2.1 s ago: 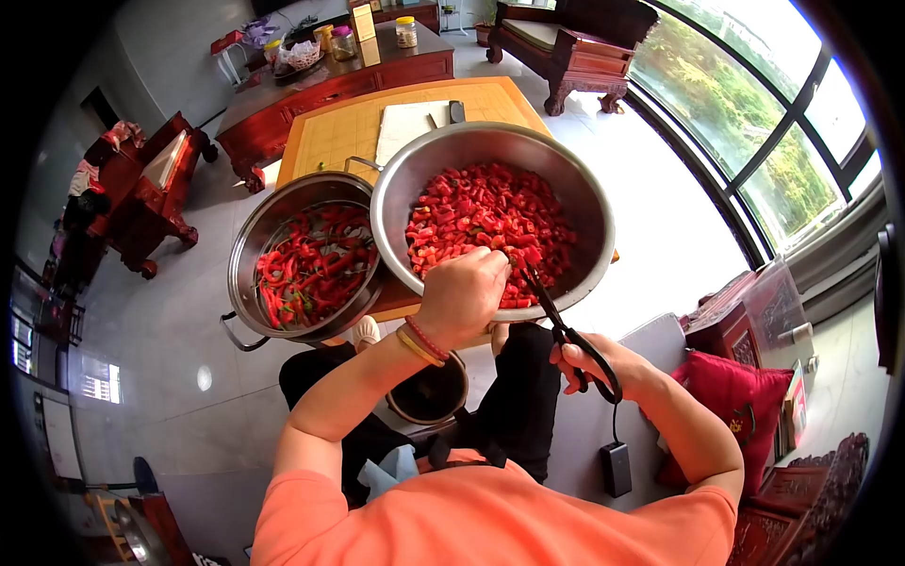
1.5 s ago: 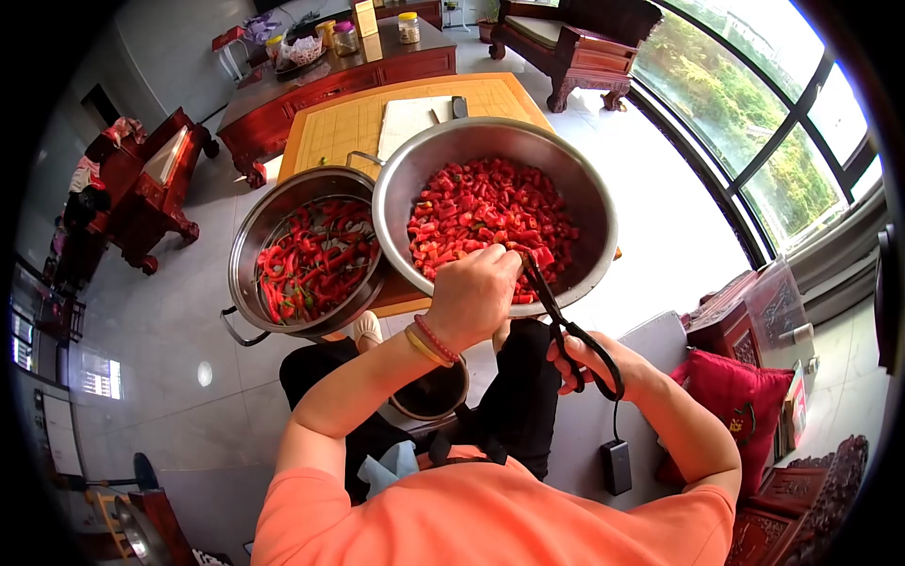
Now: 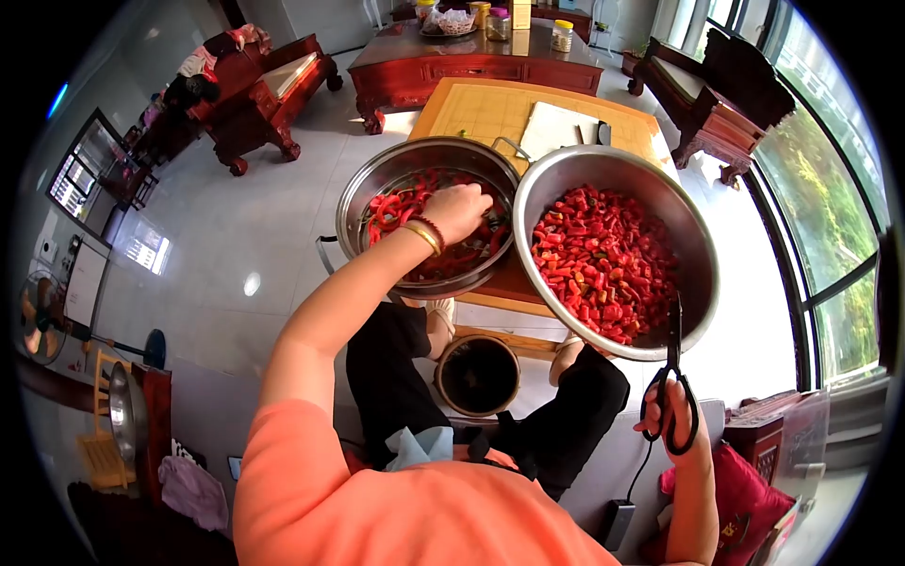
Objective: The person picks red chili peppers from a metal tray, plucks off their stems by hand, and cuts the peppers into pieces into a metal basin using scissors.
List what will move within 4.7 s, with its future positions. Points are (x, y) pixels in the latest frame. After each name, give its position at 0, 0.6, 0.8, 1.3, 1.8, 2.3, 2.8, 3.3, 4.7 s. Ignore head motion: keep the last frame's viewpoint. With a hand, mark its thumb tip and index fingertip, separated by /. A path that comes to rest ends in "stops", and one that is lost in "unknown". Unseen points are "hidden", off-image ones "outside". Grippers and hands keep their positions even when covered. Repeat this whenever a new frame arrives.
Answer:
black scissors: (672, 369) (669, 367) (673, 372) (649, 359) (639, 362) (635, 367) (640, 362) (630, 364) (660, 365)
red chili pepper: hidden hidden hidden (542, 204) (626, 291) (627, 286) (626, 286) (628, 292) hidden
left hand: (479, 212)/(479, 211) (478, 217)/(480, 211) (462, 191)/(463, 190) (508, 204)/(516, 196) (603, 289)/(613, 278) (606, 285)/(613, 273) (607, 282)/(617, 274) (617, 295)/(629, 270) (517, 195)/(521, 192)
right hand: (681, 379)/(652, 399) (678, 378)/(649, 398) (681, 383)/(652, 402) (651, 370)/(621, 387) (638, 374)/(614, 394) (637, 384)/(607, 395) (643, 373)/(621, 399) (631, 377)/(606, 394) (669, 373)/(636, 395)

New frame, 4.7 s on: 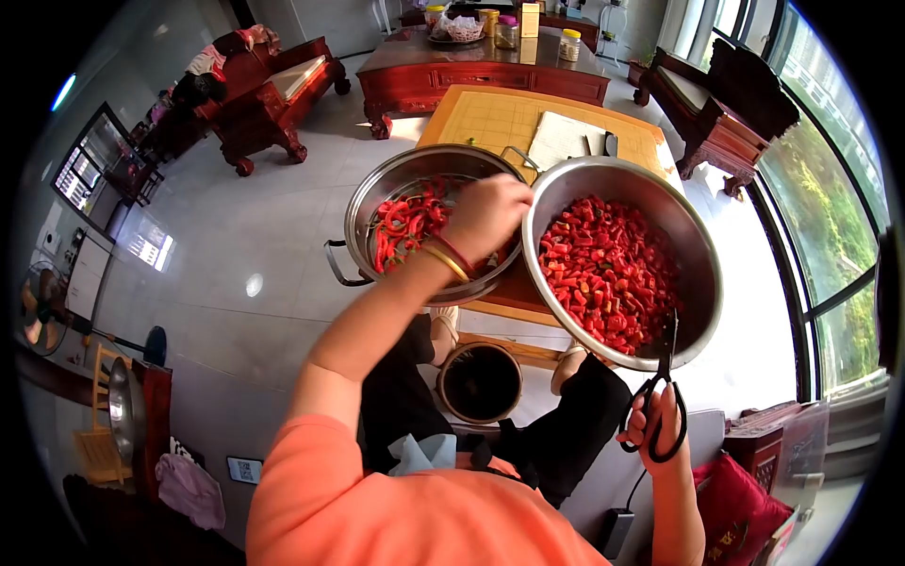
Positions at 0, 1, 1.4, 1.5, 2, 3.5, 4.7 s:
black scissors: (663, 375) (674, 373) (673, 386) (669, 383) (641, 378) (636, 382) (656, 379)
red chili pepper: hidden hidden (482, 200) (503, 184) (633, 301) (634, 322) hidden
left hand: (527, 205)/(531, 203) (476, 200)/(480, 199) (492, 189)/(494, 180) (501, 169)/(503, 168) (607, 293)/(618, 279) (624, 325)/(626, 313) (511, 196)/(505, 194)
right hand: (672, 383)/(639, 404) (681, 383)/(650, 402) (681, 394)/(646, 412) (677, 395)/(640, 412) (640, 396)/(612, 409) (635, 392)/(613, 415) (663, 388)/(632, 409)

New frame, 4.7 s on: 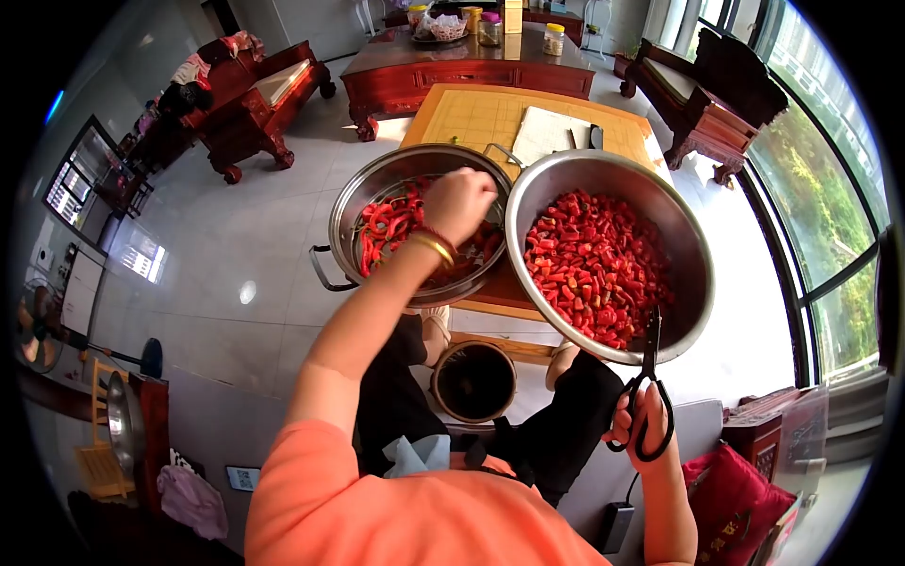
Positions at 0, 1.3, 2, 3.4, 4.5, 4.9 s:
black scissors: (648, 374) (650, 376) (664, 359) (662, 345) (654, 375) (650, 390)
curved red chili pepper: hidden (442, 206) (585, 300) (600, 324) (597, 339) (578, 350)
left hand: (493, 193)/(487, 192) (419, 180)/(420, 176) (566, 264)/(577, 260) (579, 285)/(585, 282) (570, 291)/(579, 288) (545, 304)/(556, 298)
right hand: (656, 382)/(624, 404) (653, 391)/(628, 406) (648, 394)/(688, 364) (666, 377)/(692, 356) (642, 399)/(671, 395) (636, 406)/(647, 417)

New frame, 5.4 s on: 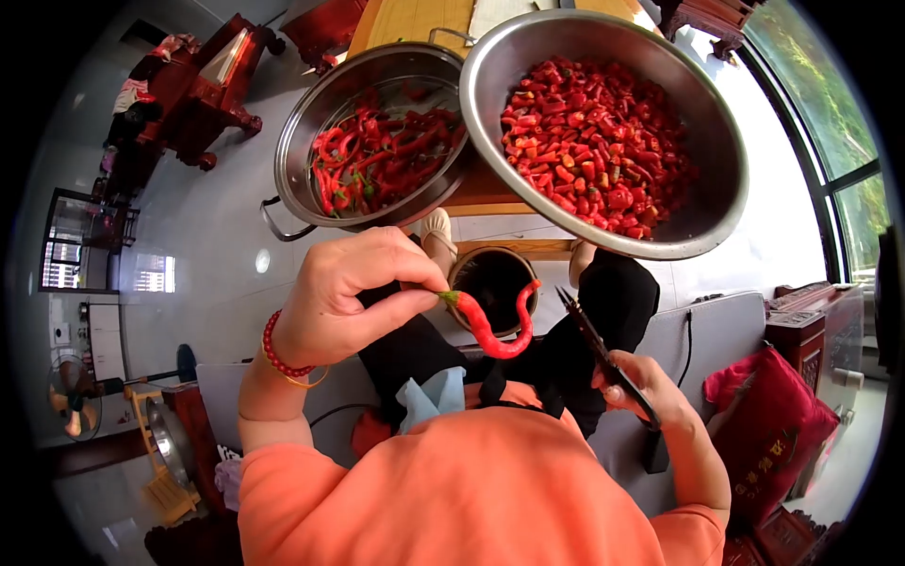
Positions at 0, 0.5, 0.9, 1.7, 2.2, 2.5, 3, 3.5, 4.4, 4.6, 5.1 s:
black scissors: (602, 354) (563, 376) (560, 375) (569, 371) (635, 332) (682, 298) (683, 267) (676, 279) (682, 266) (672, 274) (676, 271)
curved red chili pepper: (498, 345) (470, 372) (473, 373) (475, 337) (560, 277) (606, 200) (617, 159) (626, 160) (634, 139) (641, 145) (651, 153)
left hand: (421, 296)/(430, 288) (411, 336)/(416, 329) (417, 344)/(423, 336) (413, 305)/(422, 299) (487, 197)/(501, 186) (546, 124)/(561, 114) (566, 105)/(581, 100) (584, 115)/(594, 110) (589, 131)/(592, 125) (596, 143)/(596, 135) (610, 158)/(609, 152)
right hand: (596, 393)/(597, 385) (555, 415)/(569, 398) (552, 411)/(568, 393) (564, 405)/(578, 389) (652, 383)/(617, 364) (707, 350)/(654, 346) (699, 289)/(660, 318) (673, 296)/(654, 310) (687, 282)/(657, 311) (675, 292)/(643, 317) (679, 283)/(646, 314)

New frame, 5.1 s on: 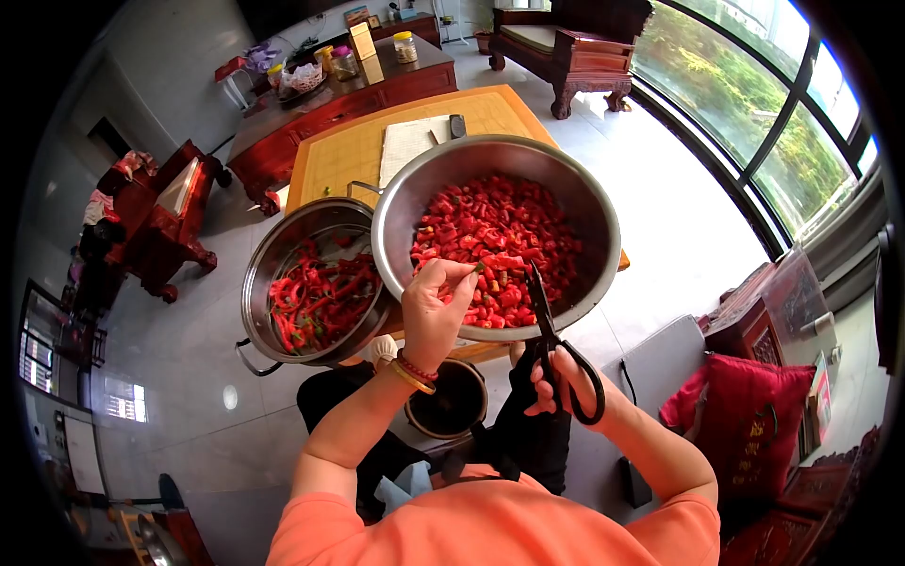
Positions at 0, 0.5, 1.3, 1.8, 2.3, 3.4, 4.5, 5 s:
black scissors: (550, 340) (545, 341) (536, 348) (535, 353) (544, 348) (580, 342) (575, 338) (556, 348)
curved red chili pepper: (503, 262) (515, 277) (502, 289) (494, 296) (455, 396) hidden hidden hidden
red chili pepper: hidden hidden hidden hidden hidden (354, 235) (482, 289) (493, 300)
left hand: (473, 276)/(472, 272) (489, 285)/(488, 284) (488, 299)/(489, 294) (485, 301)/(485, 296) (444, 404)/(448, 393) (338, 248)/(334, 244) (457, 299)/(451, 296) (471, 306)/(472, 299)
right hand: (553, 347)/(537, 378) (547, 351)/(537, 384) (532, 370)/(537, 389) (526, 373)/(532, 387) (546, 360)/(541, 384) (563, 376)/(586, 350) (556, 361)/(584, 360) (549, 363)/(556, 379)

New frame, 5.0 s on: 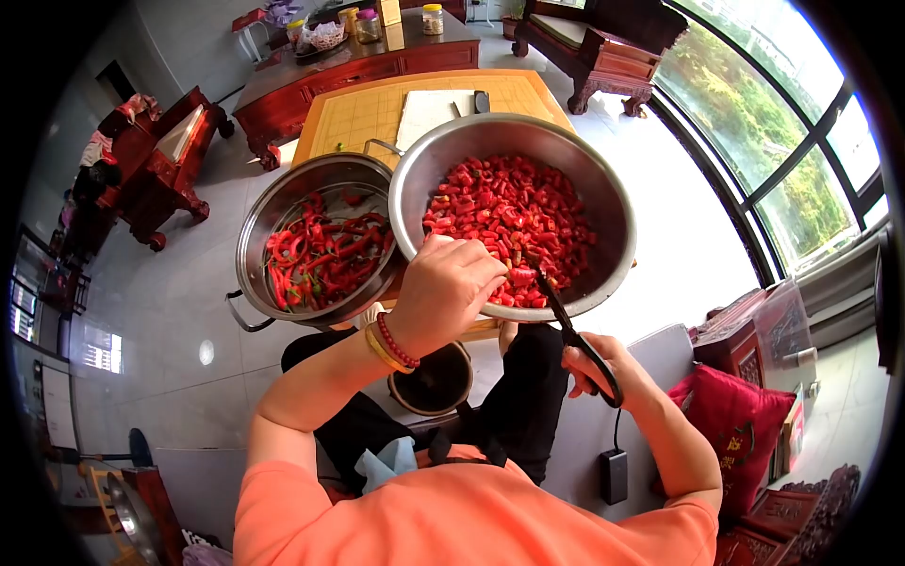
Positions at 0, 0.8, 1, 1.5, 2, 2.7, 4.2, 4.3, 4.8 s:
black scissors: (571, 334) (564, 334) (563, 338) (557, 338) (556, 342) (563, 325) (580, 317) (584, 322) (588, 333)
red chili pepper: hidden hidden hidden hidden hidden hidden (496, 267) (511, 274) (514, 272)
left hand: (498, 279)/(500, 272) (508, 272)/(506, 267) (503, 269)/(503, 266) (512, 280)/(512, 275) (513, 281)/(515, 276) (432, 378)/(435, 370) (441, 293)/(458, 280) (457, 301)/(475, 285) (465, 293)/(485, 276)
right hand: (564, 347)/(565, 365) (564, 344)/(555, 372) (563, 354)/(553, 375) (552, 360)/(547, 375) (549, 357)/(549, 375) (569, 338)/(556, 360) (571, 359)/(591, 337) (570, 358)/(592, 334) (571, 361)/(594, 348)

